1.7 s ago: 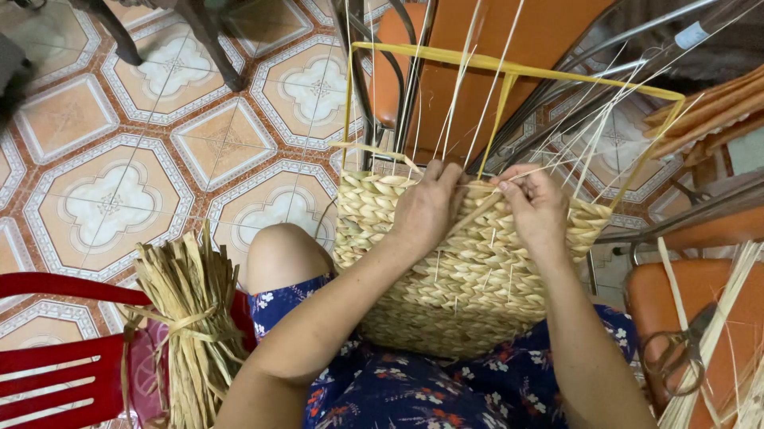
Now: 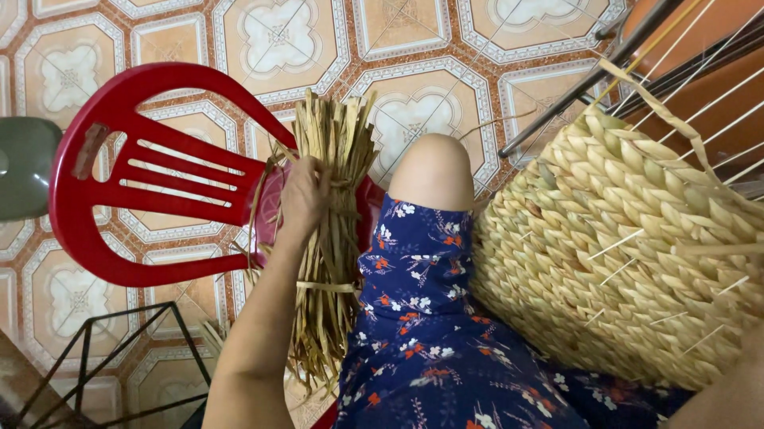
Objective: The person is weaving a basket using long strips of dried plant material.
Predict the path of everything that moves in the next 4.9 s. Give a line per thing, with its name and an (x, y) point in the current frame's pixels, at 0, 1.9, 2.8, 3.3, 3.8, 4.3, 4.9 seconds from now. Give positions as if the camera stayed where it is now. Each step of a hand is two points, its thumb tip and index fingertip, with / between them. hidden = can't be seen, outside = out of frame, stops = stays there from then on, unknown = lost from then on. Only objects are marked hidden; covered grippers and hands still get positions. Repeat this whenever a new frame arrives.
woven basket on yellow frame: hidden (652, 268) (678, 289) (679, 291) (690, 293) (675, 288) (669, 289)
golden dried plant strip: hidden outside (576, 185) (560, 192) (516, 198) (659, 229) (684, 208)
short tan dried plant strip: hidden (695, 256) (738, 271) hidden hidden hidden hidden
left hand: (326, 169)/(321, 170) outside outside (707, 267)/outside outside outside (712, 234)/outside

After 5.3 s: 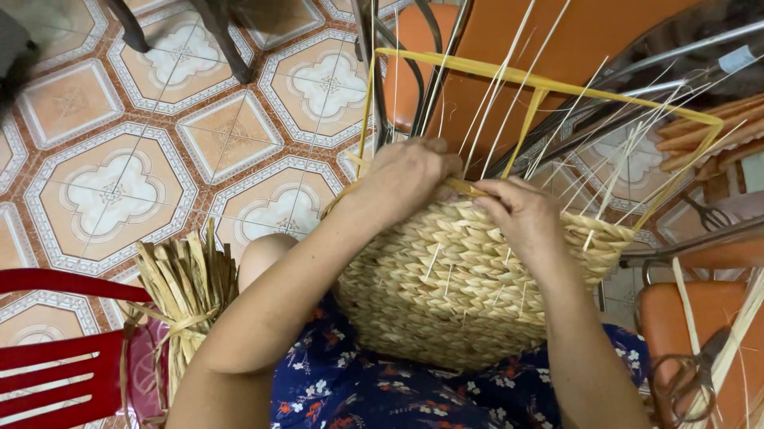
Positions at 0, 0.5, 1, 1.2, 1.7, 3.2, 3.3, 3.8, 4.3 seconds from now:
woven basket on yellow frame: (477, 262) (474, 260) (469, 262) (468, 256) (478, 260) (476, 261) (475, 261) (479, 260) (458, 250)
golden dried plant strip: (460, 187) (430, 148) (329, 146) (295, 177) (322, 190) (308, 199) (308, 199) (313, 224) (382, 223)
short tan dried plant strip: hidden hidden hidden hidden hidden (435, 117) (463, 109) hidden hidden
left hand: (456, 193)/(448, 174) (489, 166)/(491, 172) (438, 179)/(435, 131) (400, 175)/(396, 167) (464, 200)/(456, 189) (466, 164)/(466, 169) (470, 156)/(467, 167) (431, 186)/(427, 171) (217, 184)/(219, 181)
right hand: (478, 199)/(474, 190) (501, 181)/(497, 178) (482, 192)/(470, 181) (484, 180)/(483, 178) (508, 176)/(504, 170) (479, 178)/(479, 175) (481, 176)/(480, 173) (465, 186)/(460, 176) (484, 184)/(482, 178)

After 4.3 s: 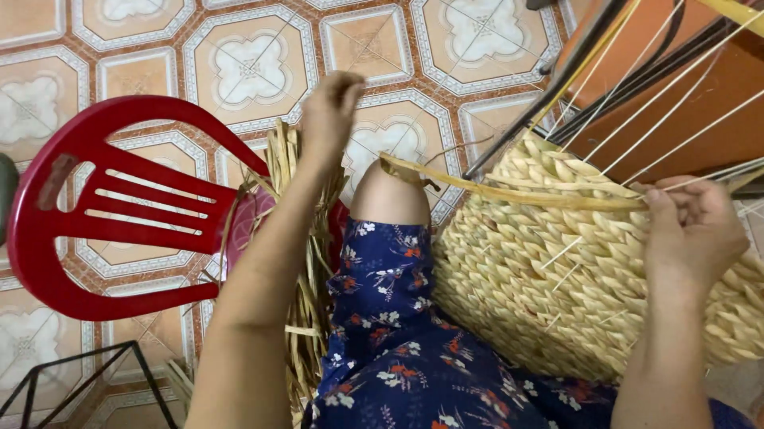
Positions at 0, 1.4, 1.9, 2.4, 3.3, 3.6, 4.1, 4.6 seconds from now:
woven basket on yellow frame: (585, 256) (586, 262) (606, 272) (617, 280) (624, 281) (614, 273) (609, 272) (616, 272)
golden dried plant strip: (513, 195) (547, 205) (546, 205) (488, 194) (491, 194) (609, 198) (543, 83) (518, 100)
long pale dried plant strip: hidden hidden (352, 15) (426, 164) (433, 163) (417, 161) (431, 148) (417, 160)
right hand: (659, 198)/(662, 191) (665, 201)/(665, 197) (663, 193)/(667, 191) (665, 220)/(672, 215) (673, 187)/(673, 191) (707, 187)/(695, 189) (639, 179)/(643, 177) (639, 178)/(634, 170)

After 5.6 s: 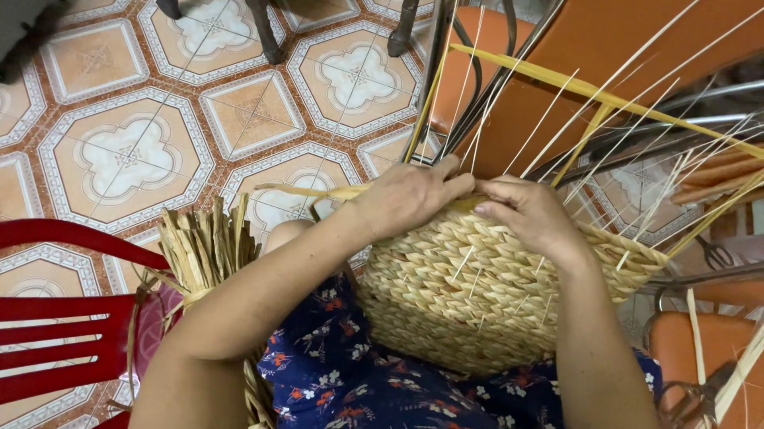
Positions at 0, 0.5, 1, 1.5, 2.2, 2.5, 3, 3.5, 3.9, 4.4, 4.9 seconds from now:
golden dried plant strip: (346, 193) (399, 134) (376, 158) (454, 208) (459, 197) (454, 168) (447, 119) (350, 181) (360, 218) (365, 214) hidden
long pale dried plant strip: (304, 191) (399, 159) hidden hidden hidden hidden hidden hidden (340, 170) (357, 182) (364, 136)
left hand: (446, 197)/(457, 181) (474, 208)/(467, 204) (479, 161)/(497, 172) (437, 190)/(431, 176) (429, 200)/(432, 191) (452, 186)/(444, 168) (465, 142)/(465, 155) (421, 167)/(421, 152) (448, 202)/(443, 183) (443, 198)/(442, 188) (418, 175)/(419, 168)
right hand: (475, 209)/(472, 201) (488, 187)/(492, 186) (488, 190)/(488, 181) (485, 182)/(487, 181) (471, 204)/(467, 182) (463, 190)/(462, 187) (479, 179)/(478, 174) (462, 186)/(461, 177) (466, 176)/(469, 173) (471, 174)/(469, 172) (449, 188)/(448, 181)

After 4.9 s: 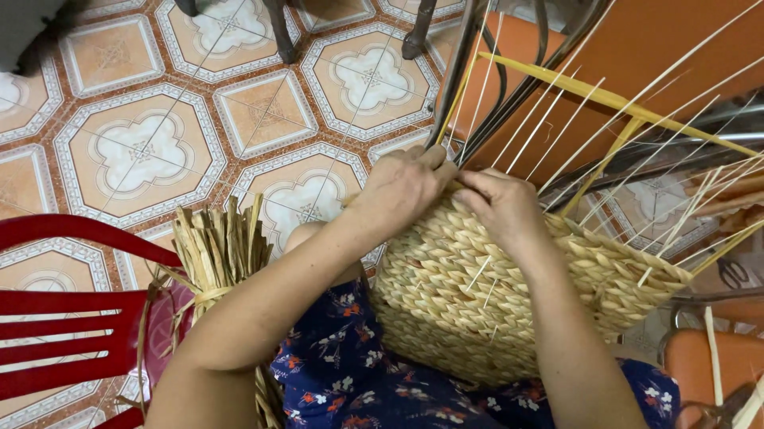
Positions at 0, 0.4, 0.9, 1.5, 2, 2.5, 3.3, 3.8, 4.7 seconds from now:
golden dried plant strip: hidden hidden hidden (439, 202) (447, 198) (418, 170) (374, 126) (420, 191) hidden
long pale dried plant strip: (376, 138) (382, 100) (366, 127) (304, 192) (361, 171) (320, 92) hidden hidden (321, 115)
left hand: (429, 179)/(430, 171) (453, 177)/(451, 168) (448, 158)/(463, 170) (437, 177)/(418, 155) (426, 199)/(422, 186) (447, 180)/(413, 173) (434, 140)/(442, 137) (420, 172)/(399, 156) (425, 187)/(417, 175)
right hand: (459, 192)/(458, 185) (469, 177)/(469, 175) (473, 173)/(468, 170) (464, 174)/(465, 170) (482, 173)/(474, 172) (448, 174)/(447, 173) (464, 167)/(460, 160) (447, 171)/(445, 165) (427, 178)/(431, 175)

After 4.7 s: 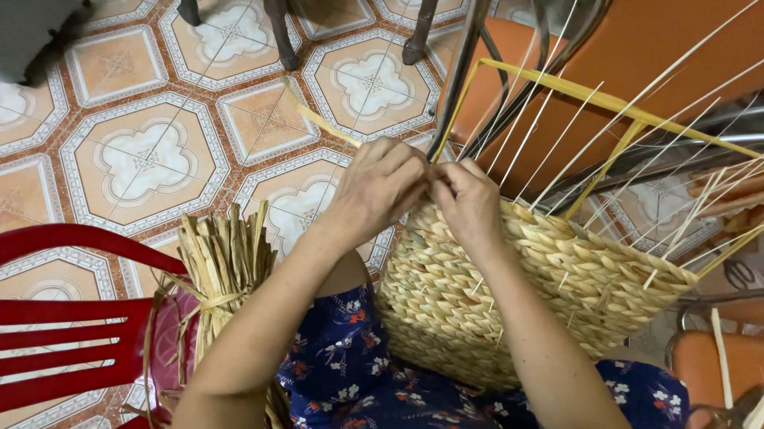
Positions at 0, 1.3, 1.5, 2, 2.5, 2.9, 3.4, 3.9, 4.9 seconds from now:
woven basket on yellow frame: (525, 286) (518, 285) (507, 283) (509, 287) (497, 277) (505, 281) (518, 282) (512, 282) (523, 285)
golden dried plant strip: hidden hidden hidden (383, 196) (365, 181) (325, 162) (428, 148) (429, 151) (403, 235)
long pale dried plant strip: (325, 123) (480, 78) (514, 68) (303, 130) (354, 144) (337, 131) (361, 135) (365, 133) (460, 328)
left hand: (429, 193)/(420, 181) (406, 141)/(416, 144) (415, 145)/(415, 144) (268, 135)/(292, 128) (415, 188)/(421, 191) (404, 175)/(406, 178) (423, 169)/(433, 165) (414, 153)/(435, 163) (420, 194)/(434, 178)
right hand: (430, 183)/(435, 180) (464, 172)/(457, 159) (516, 178)/(505, 167) (480, 153)/(470, 146) (408, 160)/(418, 165) (407, 163)/(412, 153) (449, 166)/(453, 148) (446, 166)/(448, 145) (415, 284)/(406, 280)

